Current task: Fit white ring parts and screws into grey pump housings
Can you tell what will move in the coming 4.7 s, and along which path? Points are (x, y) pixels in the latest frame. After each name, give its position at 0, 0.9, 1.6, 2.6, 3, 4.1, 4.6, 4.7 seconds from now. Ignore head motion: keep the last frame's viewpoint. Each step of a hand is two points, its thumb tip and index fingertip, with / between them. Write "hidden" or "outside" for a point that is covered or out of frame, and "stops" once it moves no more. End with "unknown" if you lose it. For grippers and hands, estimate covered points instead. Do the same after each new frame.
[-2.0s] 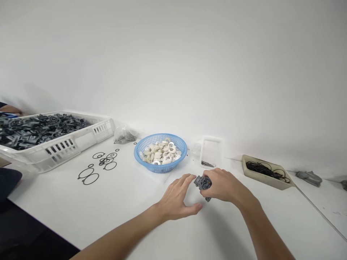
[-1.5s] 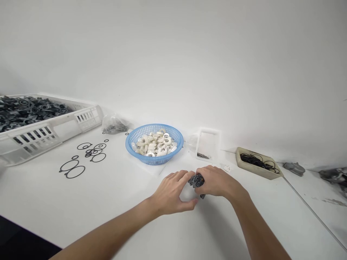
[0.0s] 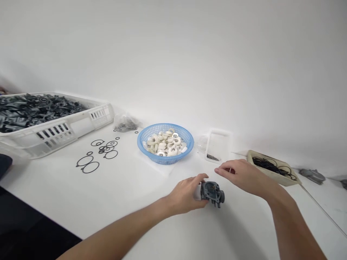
grey pump housing: (212, 193) (204, 198) (211, 195) (215, 193) (216, 193) (217, 196) (217, 191) (218, 191)
white plastic ring part: hidden (160, 145) hidden (212, 189) (212, 190) (214, 189) (215, 197) (216, 197)
left hand: (207, 205)/(208, 179) (206, 207)/(203, 196) (205, 204)/(209, 183) (213, 195)/(213, 185) (214, 196)/(212, 185) (212, 188)/(212, 190) (222, 203)/(219, 193) (223, 204)/(221, 199)
right hand: (216, 169)/(231, 184) (156, 148)/(161, 148) (219, 171)/(217, 180) (219, 203)/(215, 181) (219, 205)/(215, 181) (224, 193)/(219, 190) (225, 196)/(218, 194) (226, 198)/(220, 194)

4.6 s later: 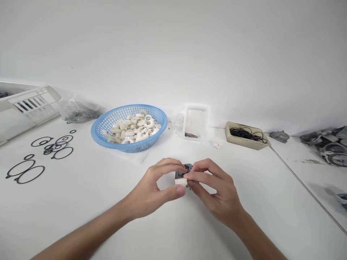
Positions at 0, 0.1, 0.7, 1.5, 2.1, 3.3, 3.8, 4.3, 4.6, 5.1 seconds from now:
white plastic ring part: (181, 181) (182, 182) (175, 178) (177, 176) (179, 175) (185, 173) stops
left hand: (188, 187)/(189, 174) (189, 189)/(191, 181) (181, 188)/(176, 176) (182, 183)/(180, 177) (182, 182)/(182, 172) (188, 181)/(187, 169) stops
right hand: (193, 178)/(182, 179) (193, 180)/(183, 180) (193, 182)/(179, 177) (190, 184)/(179, 183) (195, 177)/(182, 177) (208, 153)/(203, 149) (191, 135)/(194, 134) (189, 135)/(192, 133) (188, 135)/(191, 133) (186, 136)/(190, 134)

